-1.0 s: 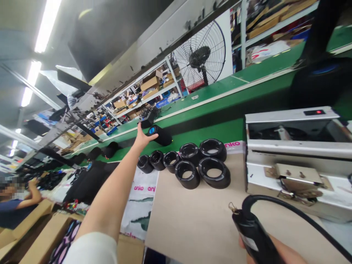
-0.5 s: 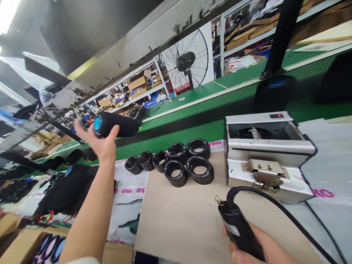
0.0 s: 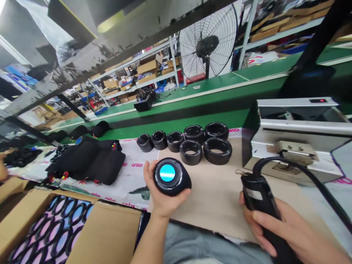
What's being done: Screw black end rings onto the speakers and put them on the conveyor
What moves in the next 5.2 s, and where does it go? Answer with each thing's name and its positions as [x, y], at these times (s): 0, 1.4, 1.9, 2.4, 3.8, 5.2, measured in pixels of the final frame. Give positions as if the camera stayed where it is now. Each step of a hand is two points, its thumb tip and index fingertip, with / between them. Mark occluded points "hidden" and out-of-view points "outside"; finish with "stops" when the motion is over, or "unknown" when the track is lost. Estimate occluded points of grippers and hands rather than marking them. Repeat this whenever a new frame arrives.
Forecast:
black cylindrical speaker with blue end: [171, 177] [194, 195] [192, 190] [194, 194] [193, 189] [255, 178]
black corded electric screwdriver: [265, 214] [212, 146] [260, 205] [226, 194] [224, 188] outside
black plastic end ring: [218, 147] [215, 149] [200, 180] [195, 195] [194, 189] [255, 178]
left hand: [190, 188]/[146, 162] [206, 232]/[192, 166] [207, 222]/[195, 166] [209, 235]/[192, 166] [208, 225]/[185, 151] [296, 211]/[251, 155]
right hand: [244, 204]/[241, 207] [212, 153]/[217, 148] [213, 198]/[213, 179] [206, 227]/[195, 172] [198, 208]/[195, 167] [345, 175]/outside

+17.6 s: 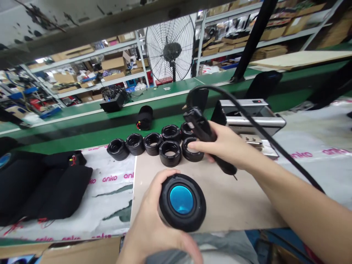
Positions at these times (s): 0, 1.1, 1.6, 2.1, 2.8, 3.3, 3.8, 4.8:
black cylindrical speaker with blue end: [182, 202] [184, 198] [179, 189] [180, 190] [179, 189] [182, 193] [192, 190] [190, 187]
black corded electric screwdriver: [208, 138] [218, 153] [243, 177] [214, 182] [227, 179] [225, 175] [223, 166] [196, 164]
black plastic end ring: [193, 147] [194, 151] [215, 182] [214, 187] [214, 190] [206, 190] [192, 189] [190, 187]
left hand: [210, 263]/[175, 174] [206, 236]/[173, 170] [200, 210]/[172, 162] [202, 215]/[170, 162] [202, 216]/[170, 163] [211, 225]/[174, 167] [230, 243]/[176, 160] [223, 236]/[177, 158]
right hand: [186, 144]/[195, 137] [196, 167]/[203, 147] [235, 195]/[229, 166] [227, 194]/[206, 172] [221, 205]/[214, 171] unknown

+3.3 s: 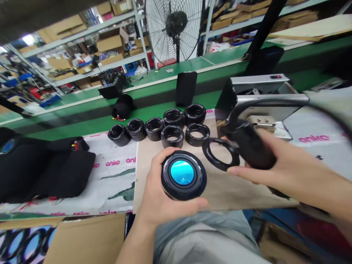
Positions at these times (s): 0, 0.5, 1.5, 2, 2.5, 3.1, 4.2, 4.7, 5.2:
black cylindrical speaker with blue end: [183, 175] [194, 172] [192, 169] [192, 169] [197, 166] [250, 158] [250, 156] [248, 156] [246, 154]
black corded electric screwdriver: [230, 158] [230, 147] [200, 146] [195, 145] hidden outside hidden hidden hidden
black plastic end ring: [209, 173] [195, 171] [192, 169] [191, 169] [197, 164] [252, 156] [251, 155] [250, 155] [247, 153]
left hand: [213, 205]/[176, 150] [232, 222]/[178, 143] [225, 215]/[179, 141] [224, 215]/[173, 139] [229, 189]/[188, 141] [285, 178]/[238, 133] [281, 177]/[239, 133] [281, 176]/[235, 133] [275, 177]/[236, 132]

